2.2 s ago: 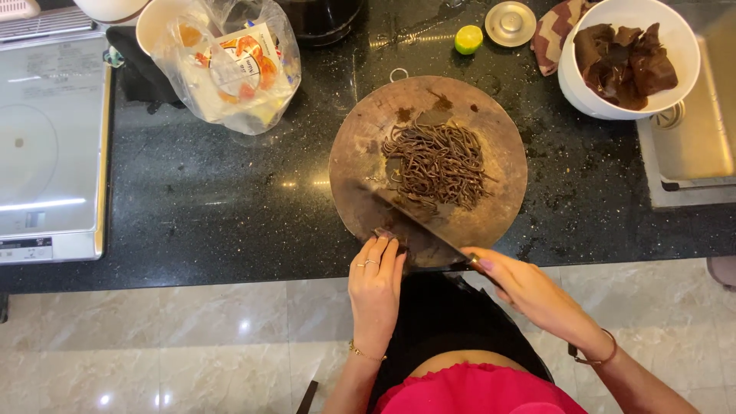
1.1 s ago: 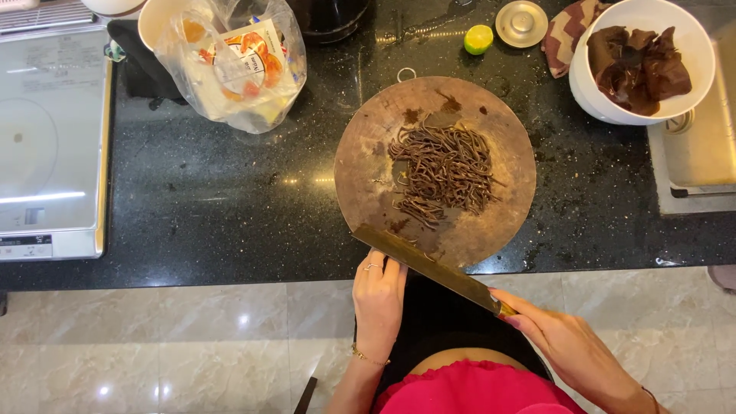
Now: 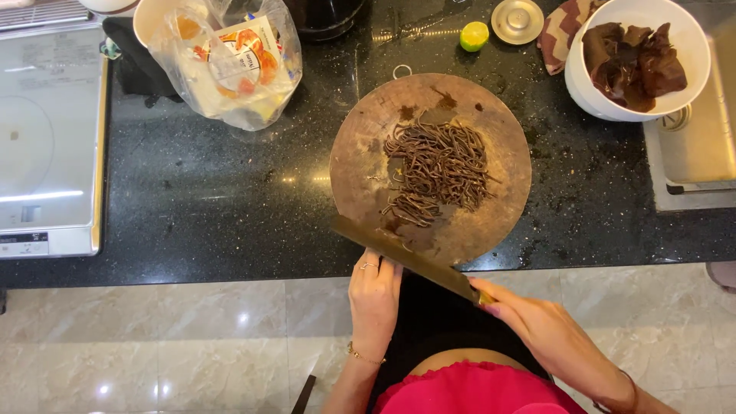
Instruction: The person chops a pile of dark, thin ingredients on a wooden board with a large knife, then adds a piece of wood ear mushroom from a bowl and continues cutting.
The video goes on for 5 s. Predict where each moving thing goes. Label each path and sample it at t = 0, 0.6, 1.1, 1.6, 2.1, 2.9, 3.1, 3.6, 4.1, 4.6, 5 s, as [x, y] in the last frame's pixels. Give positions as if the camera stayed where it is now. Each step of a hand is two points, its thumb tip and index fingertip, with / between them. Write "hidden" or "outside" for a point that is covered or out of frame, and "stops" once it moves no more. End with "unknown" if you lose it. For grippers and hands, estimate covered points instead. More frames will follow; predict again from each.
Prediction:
large cleaver knife: [430, 270] [426, 266] [420, 245] [436, 275] [397, 251] [433, 276] [429, 274] [389, 251] [457, 206] [471, 215] [487, 211]
pile of thin dark mushroom strips: [438, 168] [438, 168] [438, 168] [438, 168] [438, 168] [438, 168] [438, 168] [438, 168] [449, 162] [461, 168] [450, 167]
piece of wood ear mushroom: hidden hidden [383, 239] hidden hidden hidden hidden hidden [397, 235] [412, 242] [412, 242]
left hand: [397, 263]/[391, 248] [400, 261]/[393, 250] [398, 259]/[388, 246] [396, 263]/[390, 250] [399, 263]/[390, 252] [396, 265]/[388, 251] [397, 266]/[389, 253] [397, 263]/[388, 252] [398, 256]/[391, 243] [409, 209]/[407, 198] [294, 179]/[271, 171]
right hand: [492, 305]/[476, 277] [480, 298]/[464, 272] [482, 281]/[464, 258] [494, 312]/[479, 282] [454, 282]/[440, 261] [492, 307]/[474, 281] [485, 306]/[470, 280] [449, 280]/[433, 259] [507, 226]/[479, 242] [527, 244]/[493, 251] [545, 243]/[506, 248]

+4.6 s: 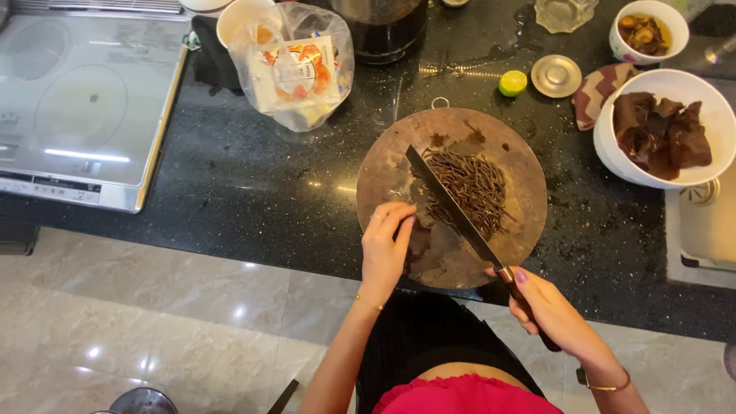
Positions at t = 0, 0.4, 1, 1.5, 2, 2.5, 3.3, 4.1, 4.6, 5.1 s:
large cleaver knife: [471, 235] [487, 232] [488, 262] [490, 260] [478, 259] [473, 271] [479, 264] [463, 269] [470, 266] [466, 263]
piece of wood ear mushroom: [414, 244] [414, 244] [414, 244] [414, 244] [414, 244] [408, 228] [404, 231] [392, 229] [397, 235] hidden
left hand: [412, 218]/[411, 207] [311, 178]/[291, 168] [341, 173]/[339, 171] [393, 192]/[388, 188] [386, 178]/[375, 166] [413, 234]/[400, 220] [423, 242]/[394, 221] [403, 237]/[396, 219] [406, 240]/[393, 224] [405, 243]/[394, 227]
right hand: [520, 269]/[489, 273] [538, 270]/[502, 271] [539, 299]/[514, 300] [539, 298]/[513, 298] [526, 300]/[504, 293] [517, 314]/[504, 284] [527, 307]/[516, 276] [512, 313]/[501, 279] [518, 311]/[505, 274] [516, 304]/[502, 266]

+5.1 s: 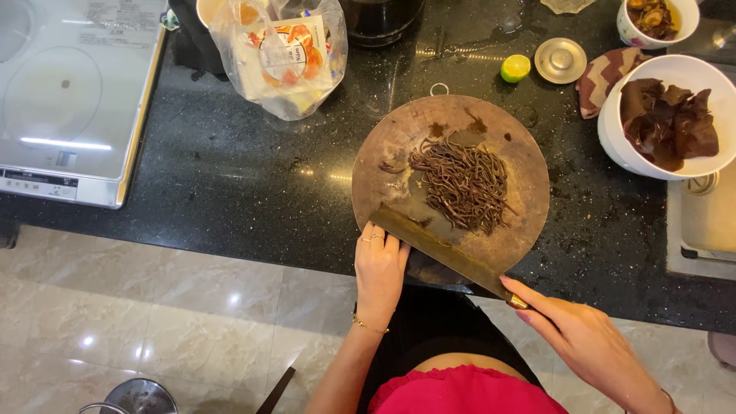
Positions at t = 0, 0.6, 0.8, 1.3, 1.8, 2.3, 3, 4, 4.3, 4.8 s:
large cleaver knife: [469, 268] [468, 259] [454, 251] [424, 234] [460, 254] [453, 257] [443, 214] [454, 257] [429, 244] [426, 228]
right hand: [518, 313]/[505, 273] [515, 294]/[505, 264] [499, 285]/[489, 256] [463, 264]/[453, 238] [507, 288]/[494, 259] [496, 293]/[487, 262] [488, 250]/[473, 235] [499, 293]/[491, 267] [472, 278]/[463, 247] [475, 259]/[463, 244]

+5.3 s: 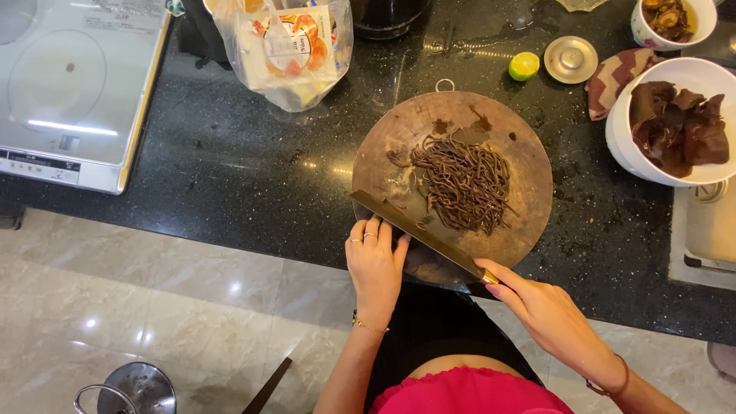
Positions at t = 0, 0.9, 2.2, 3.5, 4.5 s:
large cleaver knife: [444, 247] [433, 242] [489, 262] [486, 275] [485, 282]
piece of wood ear mushroom: [391, 233] [391, 232] [403, 250] [408, 217] [401, 209]
left hand: [405, 235]/[389, 218] [405, 237]/[387, 217] [450, 162]/[443, 160] [419, 228]/[416, 218] [402, 231]/[403, 223]
right hand: [490, 284]/[479, 256] [480, 281]/[468, 253] [536, 317]/[545, 286] [537, 323]/[519, 306] [539, 327]/[519, 313]

